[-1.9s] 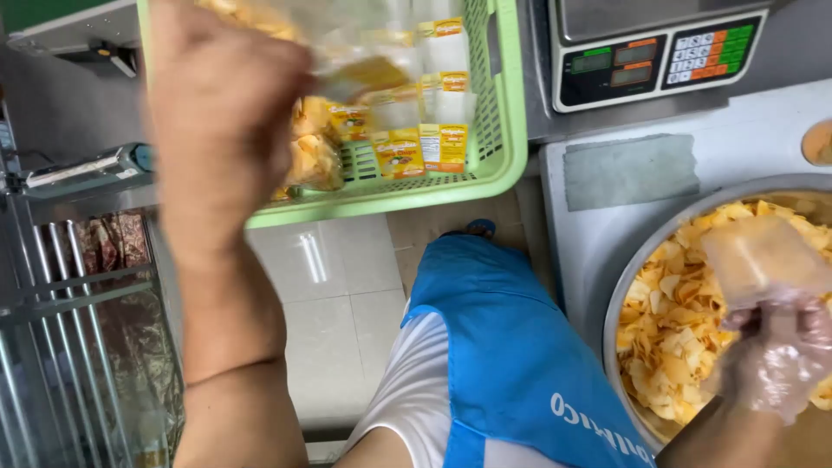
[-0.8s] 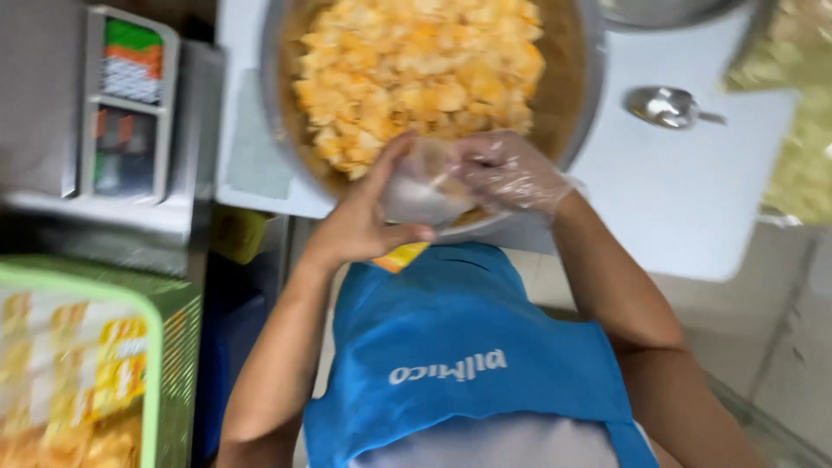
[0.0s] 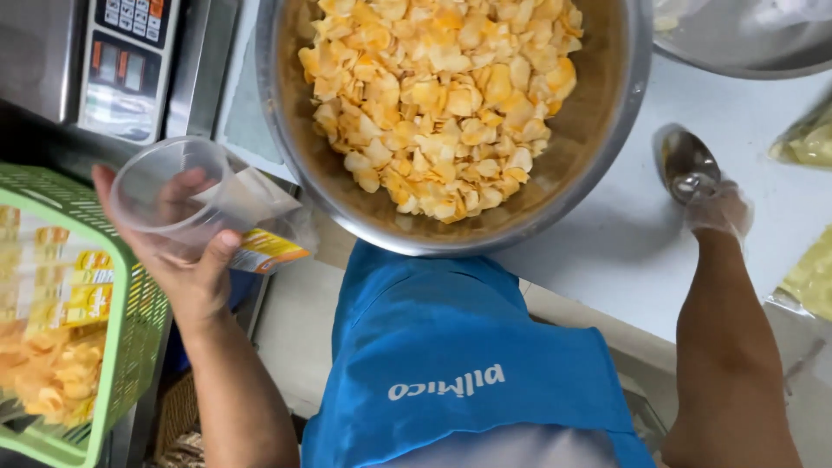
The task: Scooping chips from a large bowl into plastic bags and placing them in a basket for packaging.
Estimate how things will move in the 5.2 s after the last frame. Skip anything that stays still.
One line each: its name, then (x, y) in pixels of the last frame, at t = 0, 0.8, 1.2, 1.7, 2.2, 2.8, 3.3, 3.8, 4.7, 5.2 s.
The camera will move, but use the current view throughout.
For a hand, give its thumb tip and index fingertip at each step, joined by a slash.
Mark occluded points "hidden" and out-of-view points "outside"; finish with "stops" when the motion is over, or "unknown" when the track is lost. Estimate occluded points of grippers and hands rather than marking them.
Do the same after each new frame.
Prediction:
clear plastic bag with yellow label: (254, 221) (203, 208) (207, 216) (238, 174) (321, 145) (258, 150) (262, 186) (265, 196) (305, 92) (244, 121)
clear plastic funnel cup: (175, 195) (175, 161) (188, 176) (246, 138) (347, 120) (269, 110) (269, 150) (277, 162) (328, 59) (275, 98)
metal scoop: (689, 166) hidden hidden (452, 126) (404, 93) (541, 137) (450, 164) (450, 128) (337, 48) outside
left hand: (237, 230)/(101, 176) (221, 205)/(95, 131) (229, 214)/(116, 153) (287, 183)/(166, 99) (372, 160)/(276, 73) (312, 156)/(179, 75) (306, 186)/(188, 127) (320, 195)/(192, 137) (351, 119)/outside (303, 151)/(178, 26)
right hand: (705, 196)/(717, 193) (560, 149)/(566, 136) (428, 198)/(440, 207) (458, 151)/(438, 124) (390, 60)/(471, 111) (548, 202)/(578, 110) (442, 183)/(424, 161) (479, 149)/(447, 115) (320, 34)/(322, 89) (417, 37)/(437, 36)

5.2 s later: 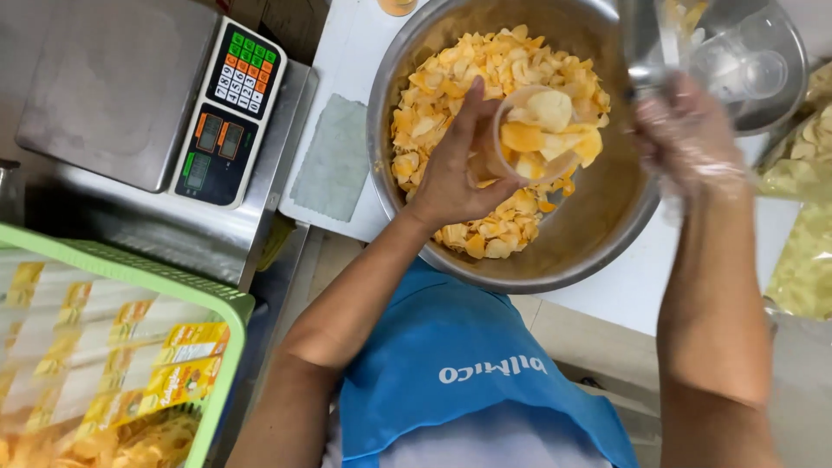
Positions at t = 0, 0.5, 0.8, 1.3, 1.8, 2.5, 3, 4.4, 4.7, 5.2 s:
clear plastic bag with yellow label: (491, 156) (420, 163) (379, 162) (362, 160) (355, 166) (356, 167) (363, 172) (377, 155) (364, 154) (373, 153)
clear plastic funnel cup: (536, 135) (457, 134) (411, 126) (397, 131) (389, 142) (384, 133) (384, 131) (420, 136) (398, 131) (428, 121)
metal scoop: (654, 45) (489, 50) (444, 59) (439, 67) (411, 76) (565, 170) (515, 233) (510, 38) (415, 63) (471, 59)
left hand: (525, 179)/(476, 83) (465, 167)/(394, 88) (418, 180)/(351, 100) (396, 183)/(326, 113) (387, 186)/(317, 119) (388, 177)/(336, 118) (399, 178)/(336, 121) (408, 181)/(355, 106) (388, 182)/(340, 108) (397, 183)/(348, 112)
right hand: (632, 91)/(638, 91) (488, 118)/(489, 92) (449, 127)/(446, 118) (440, 130)/(432, 125) (426, 139)/(421, 124) (600, 185)/(599, 170) (536, 232)/(514, 215) (522, 102)/(538, 42) (427, 131)/(435, 124) (474, 128)/(467, 124)

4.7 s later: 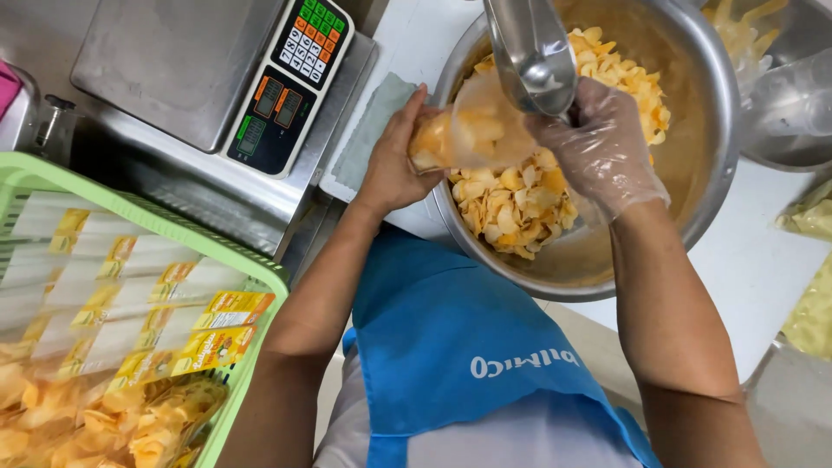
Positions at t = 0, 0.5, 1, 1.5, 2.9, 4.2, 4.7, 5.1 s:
clear plastic bag with yellow label: (439, 140) (448, 140) (461, 122) outside (194, 17) (688, 206) (747, 280) (753, 228)
clear plastic funnel cup: (491, 124) (525, 118) (591, 121) (622, 187) (624, 207) (691, 265) stops
metal scoop: (533, 55) (596, 59) (706, 58) (700, 164) (680, 207) (772, 203) (730, 149) (755, 155)
left hand: (456, 172)/(425, 89) (466, 174)/(430, 95) (466, 163)/(426, 86) (299, 32)/outside outside (678, 248)/(676, 173) (705, 328)/(764, 209) (707, 299)/(723, 161)
right hand: (527, 128)/(540, 122) (579, 132)/(578, 127) (639, 145)/(650, 141) (644, 202)/(647, 203) (650, 228)/(660, 229) (712, 248)/(697, 249) (630, 265)/(652, 209) (649, 259)/(670, 215)

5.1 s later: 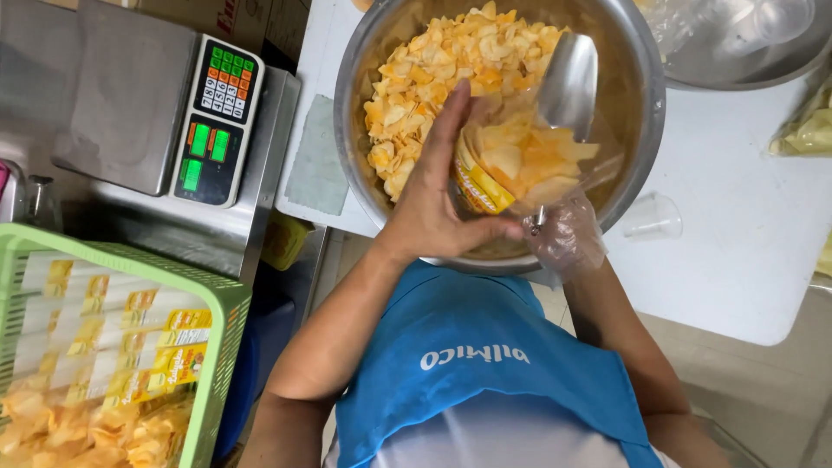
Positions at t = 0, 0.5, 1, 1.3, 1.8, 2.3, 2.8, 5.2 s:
clear plastic bag with yellow label: (523, 156) (520, 163) (437, 141) (364, 136) (345, 151) (394, 167) (394, 143) hidden
metal scoop: (567, 86) (563, 65) (594, 100) (560, 170) (497, 214) (557, 141) (476, 65) (542, 184)
left hand: (517, 237)/(460, 98) (503, 232)/(461, 94) (459, 195)/(390, 88) (398, 196)/(364, 143) (386, 203)/(297, 117) (405, 200)/(345, 130) (414, 183)/(348, 109) unknown
right hand: (503, 213)/(518, 165) (529, 202)/(529, 178) (602, 144)/(607, 175) (602, 177)/(603, 184) (512, 219)/(505, 197) (604, 150)/(590, 122) (545, 48)/(539, 13) (578, 190)/(585, 184)

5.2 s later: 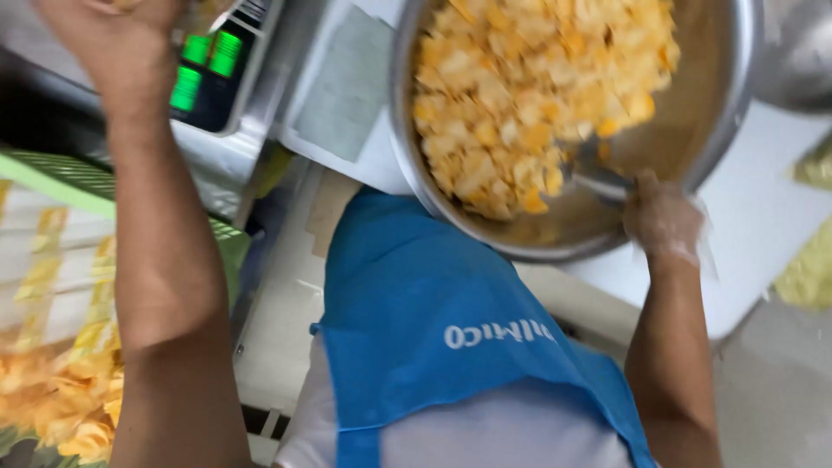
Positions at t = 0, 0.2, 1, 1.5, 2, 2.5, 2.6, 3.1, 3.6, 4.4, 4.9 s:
clear plastic bag with yellow label: hidden (244, 70) (404, 187) (412, 200) (427, 199) (443, 185) (443, 183) (446, 192) (452, 210) (470, 194) (511, 195)
metal scoop: (598, 177) (597, 181) (592, 188) (598, 166) (557, 198) (568, 171) (557, 180) (592, 200) (611, 196) (616, 174) (629, 164)
right hand: (639, 195)/(643, 187) (636, 186)/(634, 182) (631, 200)/(612, 176) (638, 162)/(649, 161) (581, 192)/(569, 177) (615, 172)/(612, 165) (570, 181)/(571, 184) (639, 197)/(617, 191) (654, 205)/(639, 187) (677, 209)/(663, 163) (599, 236)/(654, 167)

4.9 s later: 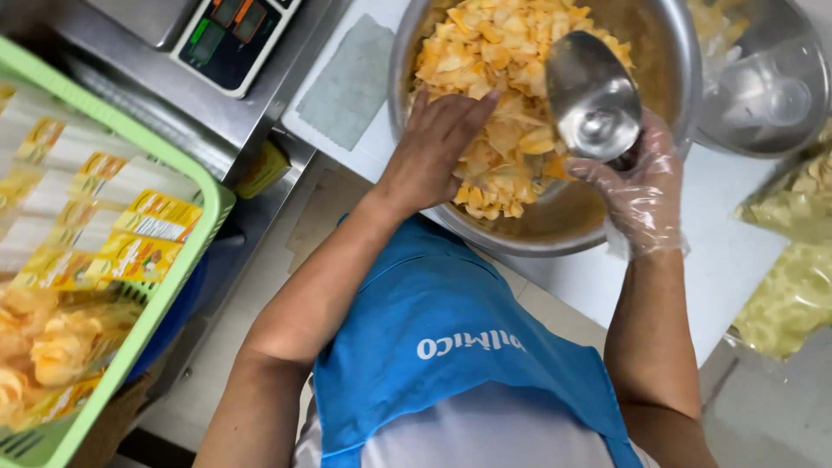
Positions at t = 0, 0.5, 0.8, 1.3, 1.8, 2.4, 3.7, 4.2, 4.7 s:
clear plastic bag with yellow label: (491, 143) (503, 134) (548, 110) (515, 111) (199, 221) outside (3, 306) outside (18, 290)
metal scoop: (593, 97) (663, 91) (590, 88) (516, 27) (390, 79) (238, 140) (244, 132) (117, 151) (160, 142)
left hand: (453, 171)/(490, 98) (486, 161)/(476, 79) (550, 172)/(521, 49) (522, 203)/(491, 58) (257, 295)/(117, 141) (9, 273)/outside (64, 275)/outside (7, 292)/outside (41, 305)/outside
right hand: (568, 166)/(614, 105) (607, 151)/(650, 119) (547, 161)/(545, 134) (464, 136)/(464, 115) (301, 186)/(304, 172) (266, 206)/(267, 206) (270, 197)/(288, 215) (173, 219)/(175, 194) (203, 204)/(207, 194)

